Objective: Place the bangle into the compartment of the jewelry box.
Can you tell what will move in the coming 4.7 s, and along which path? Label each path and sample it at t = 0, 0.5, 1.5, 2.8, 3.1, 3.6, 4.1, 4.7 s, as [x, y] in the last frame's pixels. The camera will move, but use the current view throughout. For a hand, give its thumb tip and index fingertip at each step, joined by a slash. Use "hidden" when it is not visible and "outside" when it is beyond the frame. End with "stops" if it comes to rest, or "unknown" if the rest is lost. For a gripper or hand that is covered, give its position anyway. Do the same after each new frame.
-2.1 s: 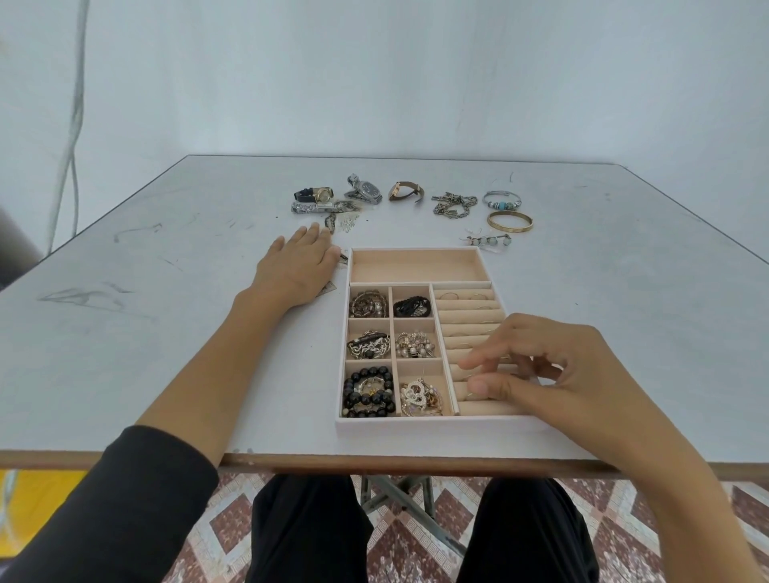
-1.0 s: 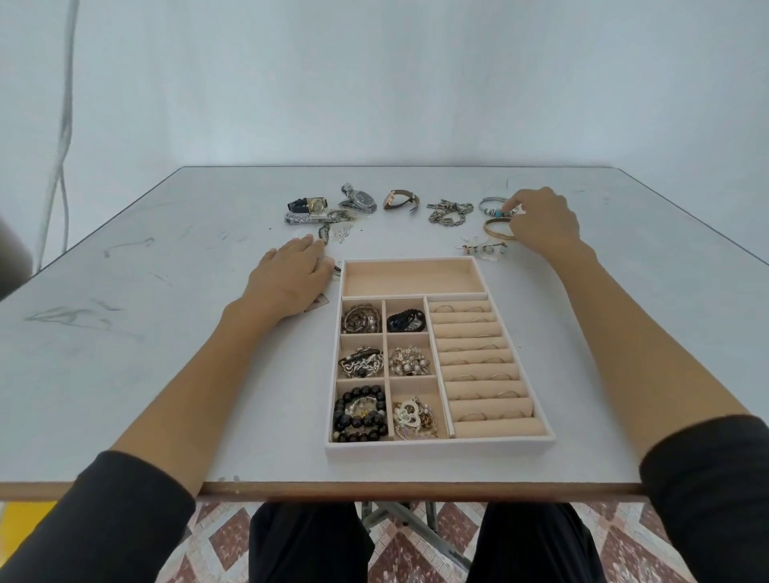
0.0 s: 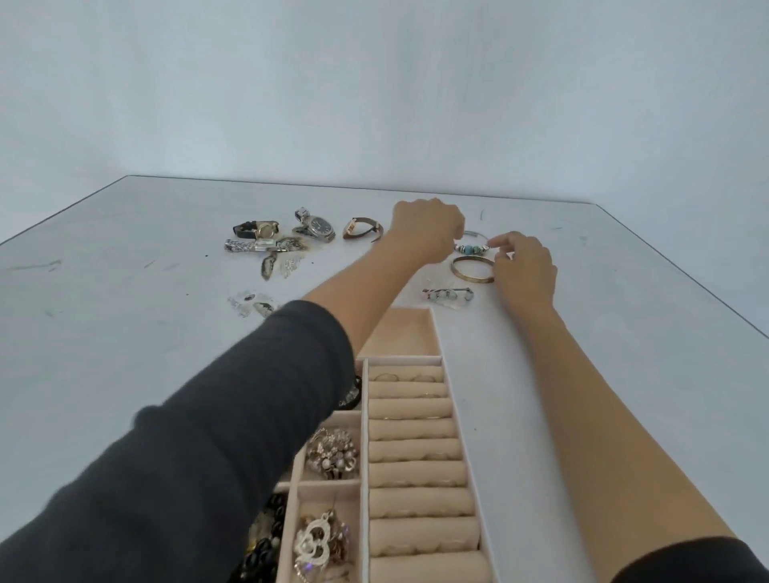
silver bangle with turquoise beads: [472, 244] [470, 244] [428, 219] [391, 325] [391, 328] [394, 330] [377, 326] [396, 343]
thin bangle with pale charms: [448, 296] [448, 296] [450, 293] [468, 246] [467, 249] [464, 251] [464, 252] [460, 255]
left hand: [445, 228]/[459, 223] [449, 237]/[454, 236] [413, 213]/[417, 215] [356, 329]/[367, 320] [361, 331]/[372, 322] [364, 338]/[373, 329] [382, 338]/[382, 338] [352, 321]/[378, 314]
right hand: [509, 259]/[491, 243] [505, 265]/[485, 245] [449, 306]/[455, 306] [457, 247]/[454, 251] [455, 251]/[454, 255] [455, 253]/[453, 257] [454, 255]/[455, 260] [447, 257]/[449, 264]

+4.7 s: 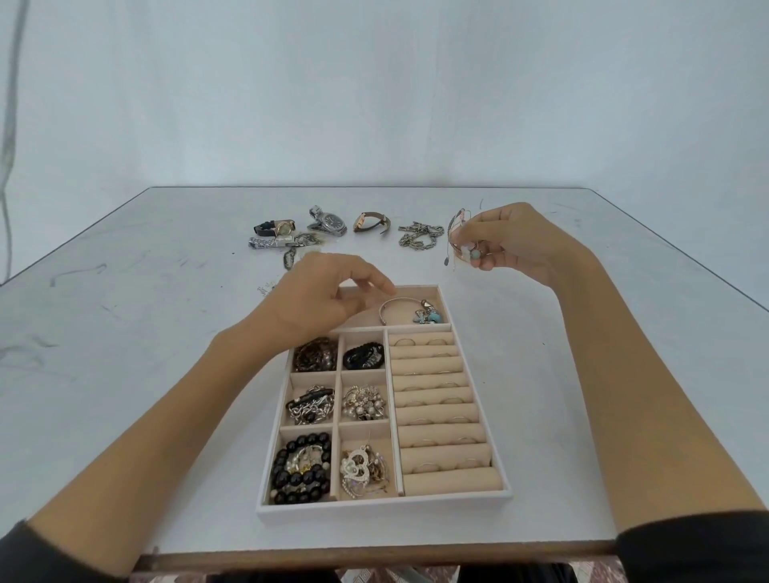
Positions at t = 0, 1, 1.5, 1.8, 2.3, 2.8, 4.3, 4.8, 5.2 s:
thin bangle with pale charms: [463, 238] [413, 279] [409, 290] [407, 295] [408, 301] [411, 302] [411, 309] stops
left hand: [371, 300]/[393, 291] [308, 264]/[320, 254] [298, 287]/[297, 265] stops
right hand: [451, 239]/[453, 246] [405, 286]/[410, 291] [401, 297]/[407, 295] [412, 301]/[412, 296] [427, 286]/[421, 285] [423, 288]/[419, 283] [420, 315]/[413, 316] [423, 306]/[412, 302] [395, 306]/[391, 295]

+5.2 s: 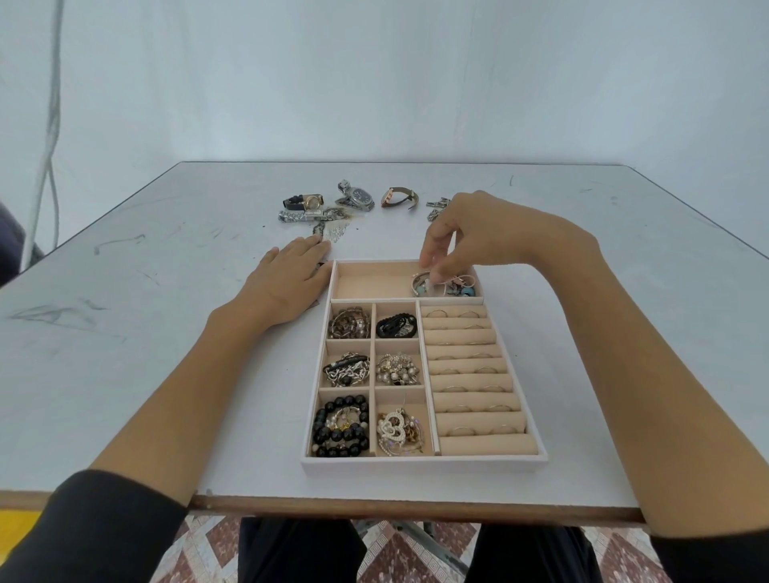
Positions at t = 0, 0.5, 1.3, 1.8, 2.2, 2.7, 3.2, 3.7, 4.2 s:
gold bangle: hidden [514, 223] [501, 227] [495, 229] [484, 215] [436, 271] [430, 279] stops
right hand: [427, 279]/[422, 268] [409, 293]/[407, 282] [464, 212]/[463, 212] [488, 229]/[493, 220] [455, 219]/[476, 202] [402, 281]/[424, 255] [399, 290]/[430, 258] [408, 290]/[431, 258] [484, 212]/[479, 211]

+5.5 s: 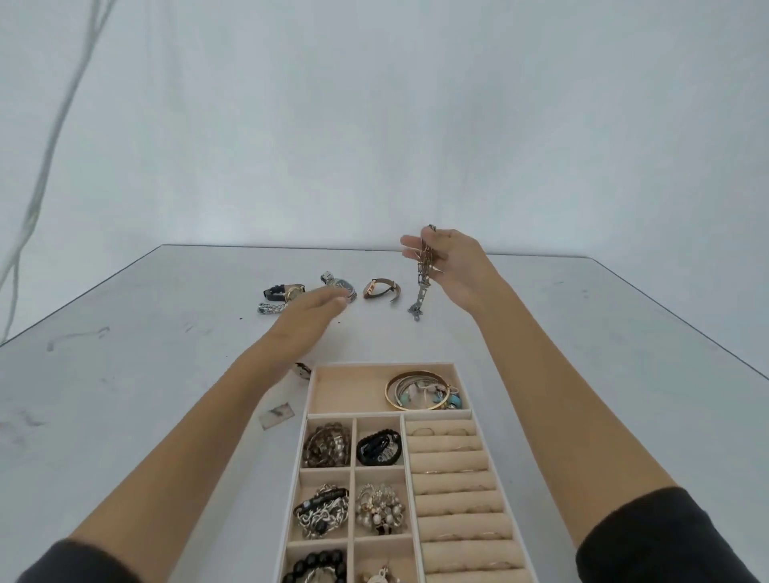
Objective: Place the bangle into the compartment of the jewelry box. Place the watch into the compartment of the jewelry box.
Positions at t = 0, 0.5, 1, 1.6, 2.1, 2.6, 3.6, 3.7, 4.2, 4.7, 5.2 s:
silver link chain: [423, 274] [396, 267] [408, 294] [394, 265] [382, 243] [380, 275] [386, 299] [386, 299] [382, 300] [370, 307] [373, 310]
left hand: [348, 298]/[357, 293] [386, 266]/[409, 278] [381, 271]/[401, 281] [375, 253]/[438, 290] [360, 264]/[431, 292] [346, 270]/[412, 286] [387, 281]/[431, 295] [389, 282]/[432, 297] [380, 285]/[421, 300] [357, 274]/[407, 288] [348, 273]/[405, 290]
right hand: [421, 233]/[421, 237] [393, 216]/[396, 222] [398, 222]/[391, 220] [380, 147]/[377, 142] [378, 108]/[372, 101] [376, 182]/[373, 173] [367, 244]/[381, 238] [370, 242]/[382, 238] [382, 253]/[385, 251] [381, 319]/[380, 313] [454, 318]/[438, 304]

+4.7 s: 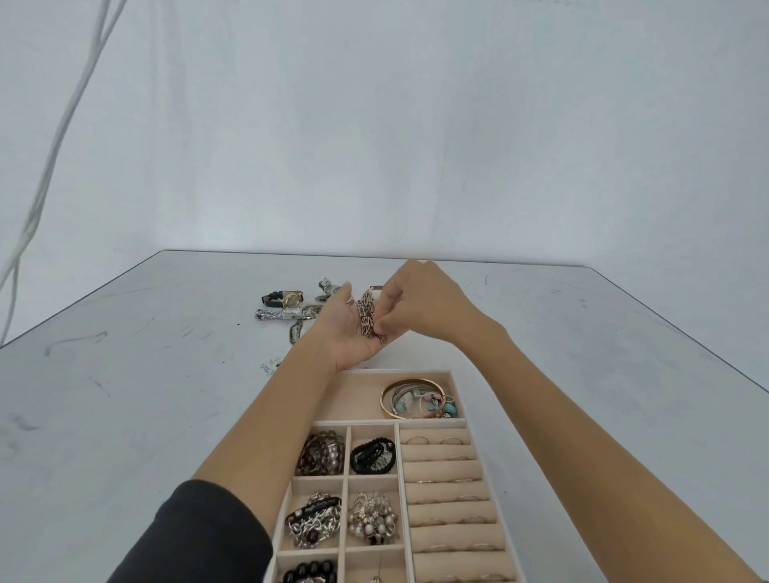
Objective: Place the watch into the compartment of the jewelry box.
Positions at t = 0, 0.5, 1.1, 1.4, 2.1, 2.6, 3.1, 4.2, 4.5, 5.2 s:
silver link chain: [367, 315] [370, 317] [403, 365] [415, 367] [422, 399] stops
left hand: [354, 282]/[404, 297] [346, 281]/[402, 298] [415, 297]/[414, 332] [433, 309]/[437, 336] [410, 317]/[423, 332] [406, 384]/[411, 372] [402, 384]/[407, 375] [250, 300]/[239, 306] [276, 303]/[252, 315] [272, 294]/[261, 294]
right hand: [378, 327]/[377, 322] [451, 327]/[435, 313] [460, 351]/[448, 333] [460, 350]/[448, 334] [462, 350]/[449, 336] [461, 351]/[448, 337] [462, 351]/[449, 335] [372, 288]/[378, 295] [347, 286]/[353, 298] [336, 311]/[350, 297]

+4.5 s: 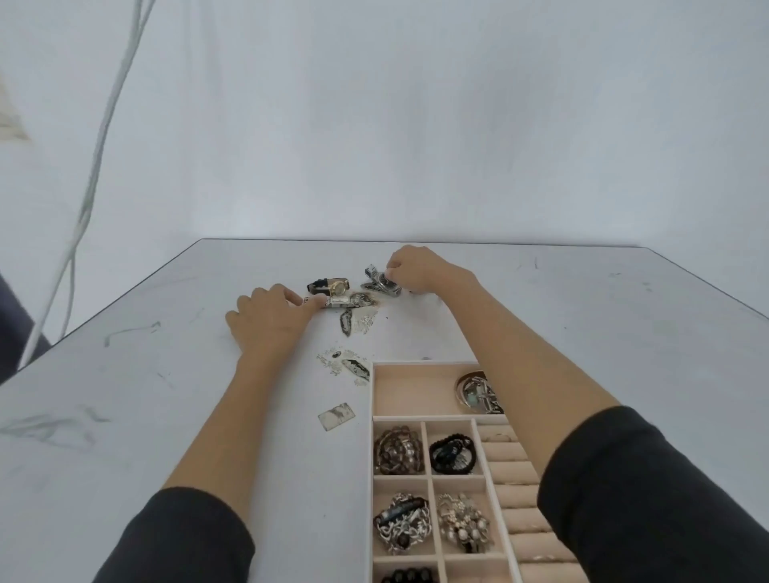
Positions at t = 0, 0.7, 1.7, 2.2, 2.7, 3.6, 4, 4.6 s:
rectangular-faced silver watch: [340, 302] [328, 296] [400, 365] [388, 385] [388, 395] stops
silver watch with dark round dial: [382, 282] [376, 290] [442, 325] [447, 340] [446, 342] [447, 350] [447, 366] [446, 391]
left hand: [323, 291]/[297, 304] [320, 282]/[309, 282] [408, 326]/[408, 317] [402, 353]/[397, 345] [404, 364]/[398, 359] [405, 379]/[401, 363] [403, 376]/[401, 363] [344, 363]/[340, 337]
right hand: [393, 273]/[399, 284] [382, 299]/[399, 284] [431, 322]/[431, 308] [433, 334]/[436, 320] [433, 337]/[435, 321] [433, 342]/[442, 325] [434, 358]/[444, 347] [431, 370]/[450, 368]

